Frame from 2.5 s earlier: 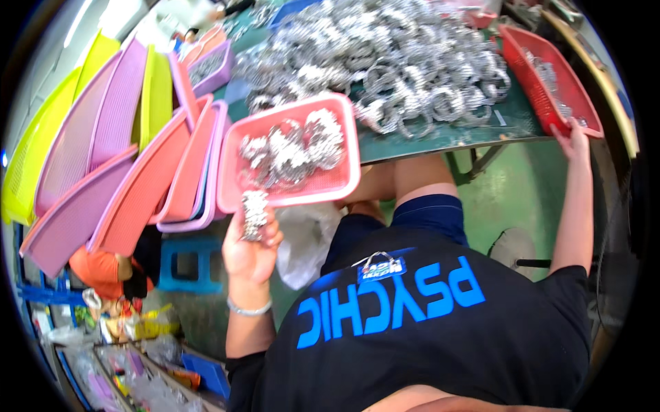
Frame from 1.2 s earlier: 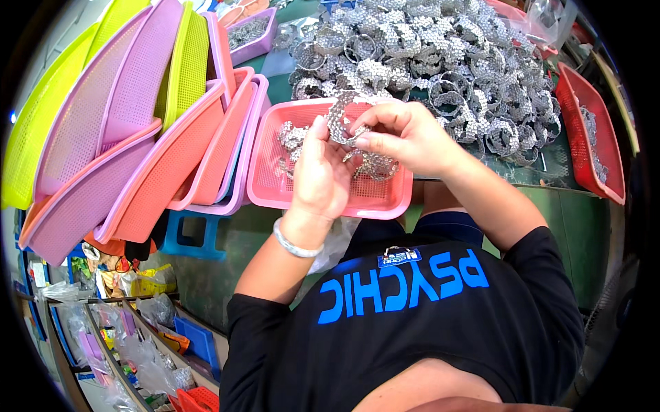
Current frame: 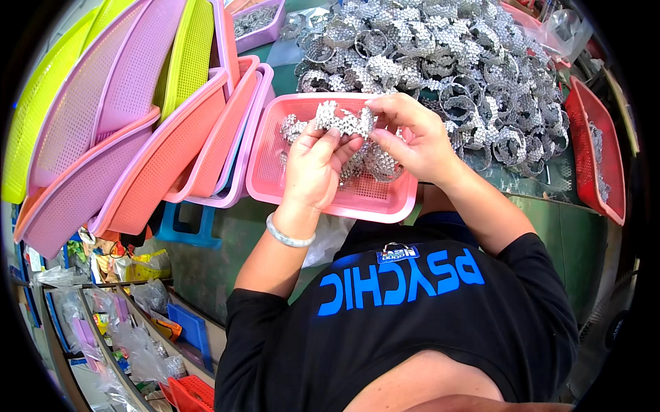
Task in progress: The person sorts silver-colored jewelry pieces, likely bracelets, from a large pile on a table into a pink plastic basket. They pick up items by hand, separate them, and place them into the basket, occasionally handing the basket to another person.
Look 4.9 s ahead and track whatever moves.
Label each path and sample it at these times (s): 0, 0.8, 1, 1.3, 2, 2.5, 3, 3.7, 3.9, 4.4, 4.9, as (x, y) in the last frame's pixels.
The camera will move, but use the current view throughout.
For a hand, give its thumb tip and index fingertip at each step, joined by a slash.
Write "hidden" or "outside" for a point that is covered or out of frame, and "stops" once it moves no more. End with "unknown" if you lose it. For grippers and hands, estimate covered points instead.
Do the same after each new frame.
left hand: (335, 128)/(339, 108) (323, 125)/(340, 124) (321, 124)/(338, 123) (317, 122)/(332, 122) (309, 123)/(326, 126) (311, 125)/(320, 139) (305, 122)/(321, 125) (328, 132)/(343, 132) (336, 135)/(350, 136) (346, 140)/(359, 136) (350, 139)/(356, 129)
right hand: (377, 134)/(370, 107) (380, 106)/(367, 98) (381, 105)/(369, 100) (378, 110)/(366, 104) (373, 128)/(359, 114) (369, 135)/(356, 121) (366, 125)/(352, 109) (353, 130)/(342, 105) (351, 129)/(341, 105) (355, 128)/(345, 103) (357, 130)/(345, 98)

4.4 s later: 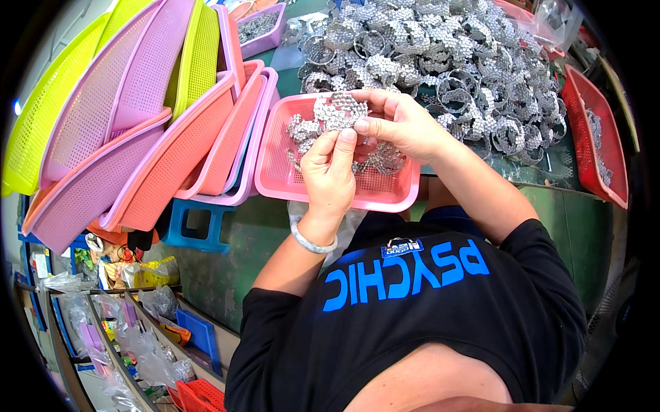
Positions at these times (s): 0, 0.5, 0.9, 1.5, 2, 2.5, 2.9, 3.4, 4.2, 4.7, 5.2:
silver honeycomb cuff bracelet: (340, 111) (341, 111) (341, 112) (340, 113) (338, 113) (355, 113) (353, 107) (347, 108) (340, 112) (342, 114) (345, 115)
left hand: (349, 133)/(361, 130) (353, 133)/(358, 124) (338, 131)/(341, 117) (338, 134)/(343, 122) (344, 134)/(344, 125) (355, 146)/(355, 124) (359, 138)/(332, 102) (360, 132)/(334, 103) (358, 132)/(316, 109) (357, 138)/(321, 115) (356, 143)/(329, 121)
right hand: (357, 123)/(347, 101) (360, 124)/(347, 96) (359, 131)/(349, 89) (359, 133)/(349, 90) (358, 135)/(346, 90) (366, 129)/(348, 89) (377, 108)/(355, 79) (376, 104)/(355, 83) (369, 119)/(357, 98) (373, 115)/(353, 96) (373, 117)/(350, 96)

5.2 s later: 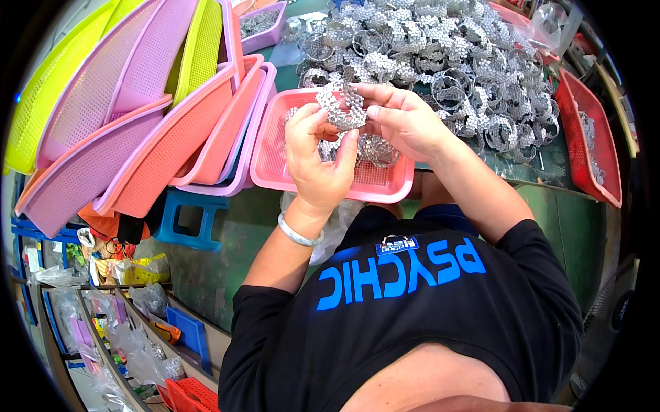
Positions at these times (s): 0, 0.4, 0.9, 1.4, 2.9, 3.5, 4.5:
silver honeycomb cuff bracelet: (342, 107) (344, 112) (346, 121) (346, 125) (331, 135) (275, 237) hidden
left hand: (353, 134)/(327, 111) (355, 137)/(332, 117) (349, 146)/(334, 132) (345, 144)/(315, 127) (326, 163)/(305, 142) (269, 251)/(262, 239) (318, 225)/(317, 221)
right hand: (369, 110)/(347, 89) (363, 110)/(342, 100) (360, 110)/(341, 109) (362, 111)/(342, 106) (353, 122)/(331, 106) (338, 166)/(311, 148) (392, 119)/(372, 98)

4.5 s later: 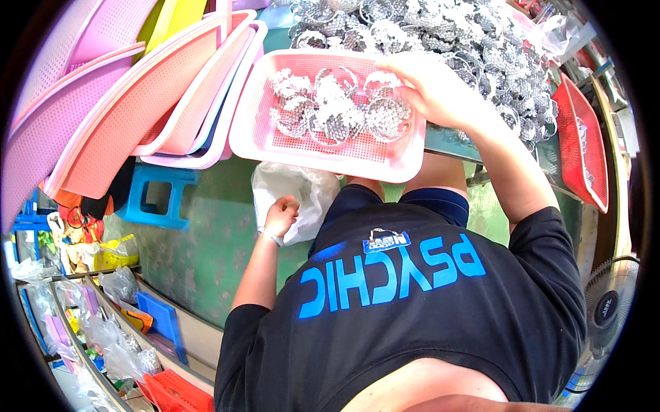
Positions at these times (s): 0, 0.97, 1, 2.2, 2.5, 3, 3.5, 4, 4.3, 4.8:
silver honeycomb cuff bracelet: (383, 85) (368, 60) (367, 61) (354, 77) (352, 77) (346, 73) (348, 64) (349, 66) (352, 66) (361, 66)
left hand: (296, 203)/(295, 199) (309, 162)/(323, 145) (311, 146)/(326, 130) (311, 78)/(351, 67) (310, 79)/(350, 66) (308, 76)/(336, 63) (320, 79)/(338, 63) (330, 82)/(339, 64) (335, 84)/(342, 66) (356, 87)/(359, 69)
right hand: (398, 91)/(379, 65) (396, 61)/(374, 42) (396, 64)/(374, 42) (385, 91)/(387, 39) (381, 89)/(383, 40) (383, 80)/(379, 39) (383, 81)/(379, 43) (382, 82)/(379, 43) (382, 86)/(378, 44) (380, 90)/(379, 44)

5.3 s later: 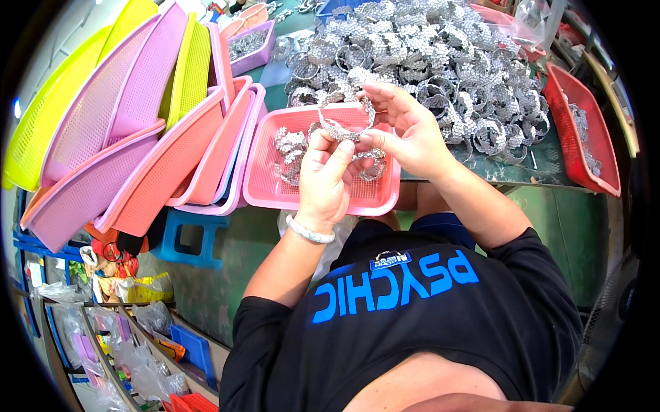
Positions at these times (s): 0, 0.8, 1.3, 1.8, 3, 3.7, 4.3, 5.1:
silver honeycomb cuff bracelet: (345, 116) (558, 67) hidden hidden hidden hidden hidden hidden
left hand: (345, 142)/(345, 133) (317, 166)/(320, 155) (314, 180)/(313, 171) (316, 186)/(314, 179) (340, 181)/(334, 176) (344, 177)/(338, 175) (342, 171)/(338, 171) (339, 179)/(337, 178)
right hand: (365, 138)/(364, 87) (562, 89)/(579, 76) (550, 107)/(566, 82) (368, 184)/(354, 164) (365, 166)/(347, 140) (371, 157)/(350, 135) (367, 153)/(349, 131) (360, 160)/(346, 141)

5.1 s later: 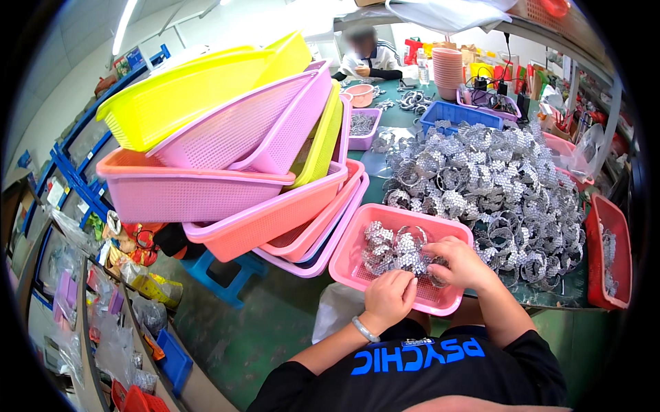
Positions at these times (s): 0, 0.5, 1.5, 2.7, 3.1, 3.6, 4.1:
tangled silver cuff bracelets: (411, 252) (411, 252) (434, 251) (432, 240) (424, 241) stops
left hand: (414, 280)/(413, 278) (411, 284)/(410, 281) (432, 272)/(424, 239) (426, 267)/(407, 227) (414, 262)/(399, 226) (419, 256)/(405, 219) (418, 248)/(416, 224)
right hand: (433, 269)/(428, 250) (440, 273)/(431, 248) (436, 263)/(433, 220) (439, 225)/(434, 198) (424, 223)/(422, 198) (426, 206)/(427, 188) (432, 225)/(425, 191)

